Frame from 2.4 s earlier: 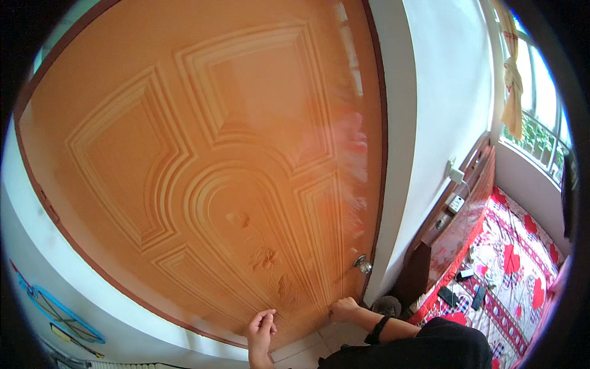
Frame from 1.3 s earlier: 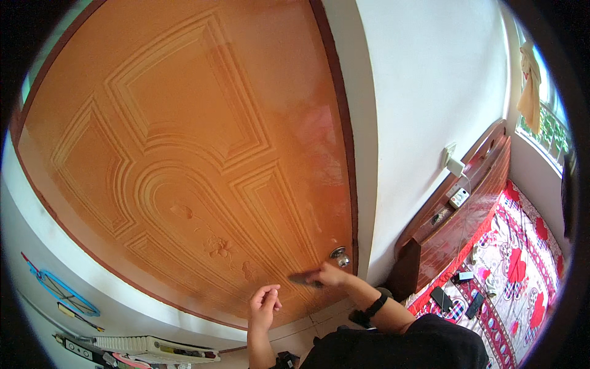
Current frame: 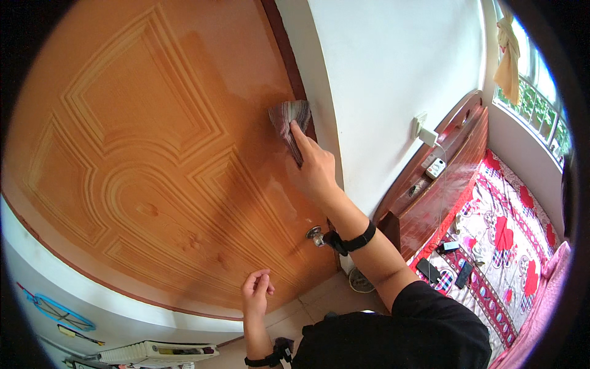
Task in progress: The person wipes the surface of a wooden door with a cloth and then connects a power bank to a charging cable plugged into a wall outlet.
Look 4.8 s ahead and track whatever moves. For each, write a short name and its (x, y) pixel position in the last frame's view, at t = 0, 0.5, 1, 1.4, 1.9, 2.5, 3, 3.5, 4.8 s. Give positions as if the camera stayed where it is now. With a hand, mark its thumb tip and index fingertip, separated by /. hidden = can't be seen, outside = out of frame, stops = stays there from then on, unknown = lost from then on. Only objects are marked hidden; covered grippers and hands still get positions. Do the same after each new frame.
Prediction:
striped gray-brown cloth: (290, 123) (304, 241) (292, 156) (303, 274) (285, 169) (264, 253) (242, 207) (217, 275) (122, 281)
left hand: (266, 276)/(270, 273) (266, 287)/(270, 286) (266, 292)/(270, 291) (265, 295)/(268, 293) (253, 297)/(256, 296) (222, 297)/(225, 295) (200, 290)/(204, 288) (191, 304)/(195, 300) (155, 315)/(165, 327)
right hand: (291, 159)/(295, 126) (301, 249)/(307, 250) (292, 187)/(296, 164) (299, 269)/(300, 274) (285, 199)/(287, 180) (265, 251)/(262, 242) (244, 237)/(240, 227) (221, 270)/(218, 263) (124, 266)/(117, 263)

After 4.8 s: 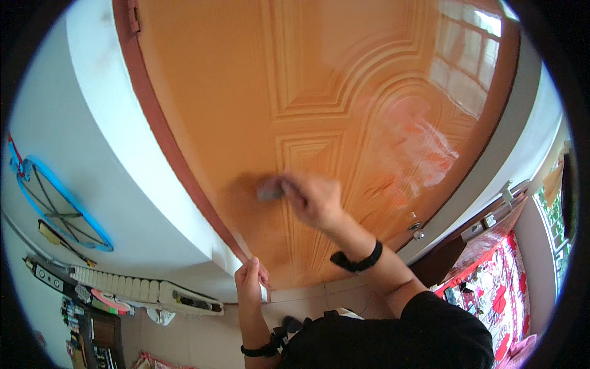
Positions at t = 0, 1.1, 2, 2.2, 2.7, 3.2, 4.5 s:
striped gray-brown cloth: (275, 189) (248, 118) (313, 169) (351, 100) (327, 265) (490, 105) (458, 123)
left hand: (255, 257)/(262, 276) (260, 265)/(266, 280) (259, 256)/(267, 272) (264, 255)/(271, 271) (281, 254)/(284, 271) (312, 250)/(312, 262) (399, 256)/(397, 263)
right hand: (297, 168)/(295, 159) (267, 144)/(286, 110) (344, 159)/(348, 141) (343, 141)/(353, 116) (328, 261)/(328, 255) (460, 115)/(486, 107) (441, 156)/(459, 131)

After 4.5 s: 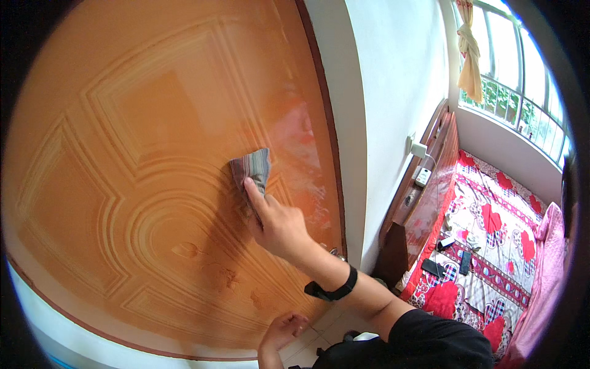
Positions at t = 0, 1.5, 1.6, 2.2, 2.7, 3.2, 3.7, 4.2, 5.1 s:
striped gray-brown cloth: (251, 172) (317, 277) (315, 276) (308, 171) (309, 237) (322, 201) (288, 237) (278, 286) (203, 274)
left hand: (299, 314)/(304, 319) (328, 300)/(331, 302) (327, 301)/(329, 303) (330, 294)/(332, 296) (333, 300)/(336, 301) (330, 299)/(332, 301) (323, 312)/(325, 312) (304, 320)/(307, 320) (220, 351)/(227, 352)
right hand: (255, 221)/(252, 185) (315, 277)/(315, 271) (311, 272)/(311, 267) (308, 213)/(312, 189) (314, 236)/(314, 231) (316, 230)/(318, 209) (299, 242)/(296, 230) (297, 297)/(286, 289) (203, 298)/(193, 291)

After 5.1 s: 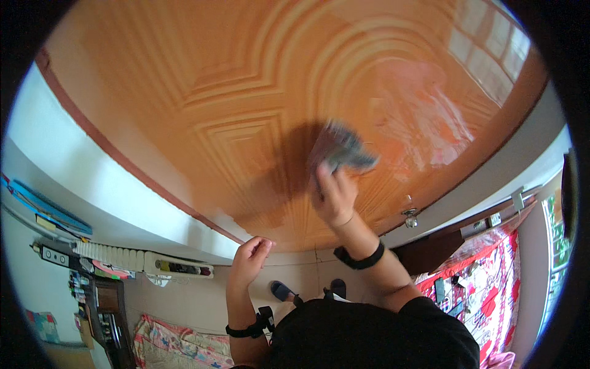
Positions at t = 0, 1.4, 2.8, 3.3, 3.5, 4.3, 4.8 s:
striped gray-brown cloth: (339, 151) (296, 230) (448, 110) (357, 276) (367, 258) (417, 265) (407, 217)
left hand: (269, 244)/(273, 248) (239, 259)/(246, 263) (308, 251)/(313, 254) (329, 247)/(330, 251) (345, 250)/(341, 257) (414, 268)/(406, 262) (408, 216)/(402, 216)
right hand: (313, 177)/(315, 163) (295, 249)/(298, 237) (433, 141)/(448, 131) (354, 256)/(354, 248) (371, 263)/(368, 258) (430, 263)/(432, 251) (414, 221)/(420, 210)

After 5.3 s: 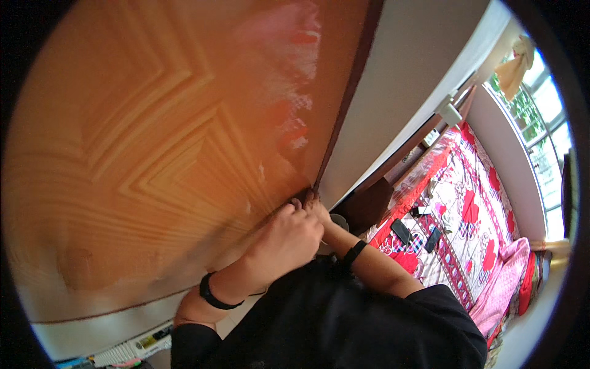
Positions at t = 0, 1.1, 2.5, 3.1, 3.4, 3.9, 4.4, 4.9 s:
striped gray-brown cloth: (304, 198) (308, 197) (310, 195) (307, 200) (321, 219) (330, 191) (334, 224) (365, 245)
left hand: (311, 239)/(307, 237) (295, 320)/(303, 314) (284, 218)/(273, 214) (289, 221)/(277, 217) (287, 218)/(275, 213) (303, 227)/(288, 205) (342, 237)/(335, 214) (364, 261)/(356, 243)
right hand: (296, 201)/(310, 192) (298, 204)/(313, 183) (300, 201)/(312, 189) (302, 208)/(318, 196) (314, 224)/(327, 217) (310, 195)/(313, 196) (347, 227)/(331, 238) (389, 272)/(386, 278)

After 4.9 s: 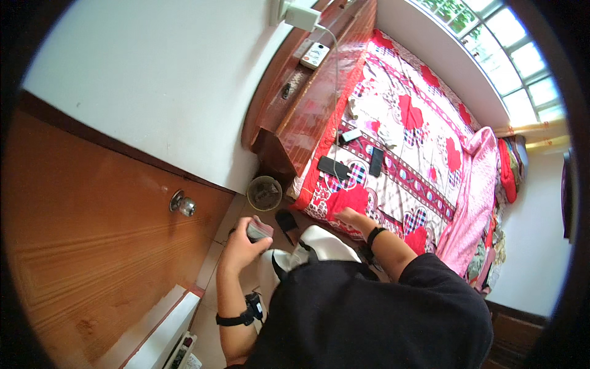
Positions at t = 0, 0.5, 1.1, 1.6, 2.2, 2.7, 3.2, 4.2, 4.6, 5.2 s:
striped gray-brown cloth: (258, 230) (278, 249) (290, 263) (290, 259) (295, 268) (301, 269) (304, 272) (244, 279) (199, 306) hidden
slim dark smartphone: (376, 162) (376, 162) (373, 163) (370, 165) (369, 167) (365, 166) (376, 165) (366, 181) stops
left hand: (265, 249)/(249, 232) (287, 257)/(273, 246) (294, 267)/(286, 255) (297, 264)/(290, 252) (299, 273)/(294, 260) (305, 273)/(299, 264) (304, 278)/(300, 268) (247, 276)/(234, 272) (206, 304)/(176, 307) (165, 312)/(165, 306)
right hand: (330, 222)/(330, 229) (367, 189)/(373, 187) (367, 168)/(380, 173) (366, 170)/(380, 169) (361, 171)/(376, 170) (360, 172)/(370, 171) (364, 171)/(382, 174) (255, 251)/(257, 255) (179, 301)/(181, 295) unknown

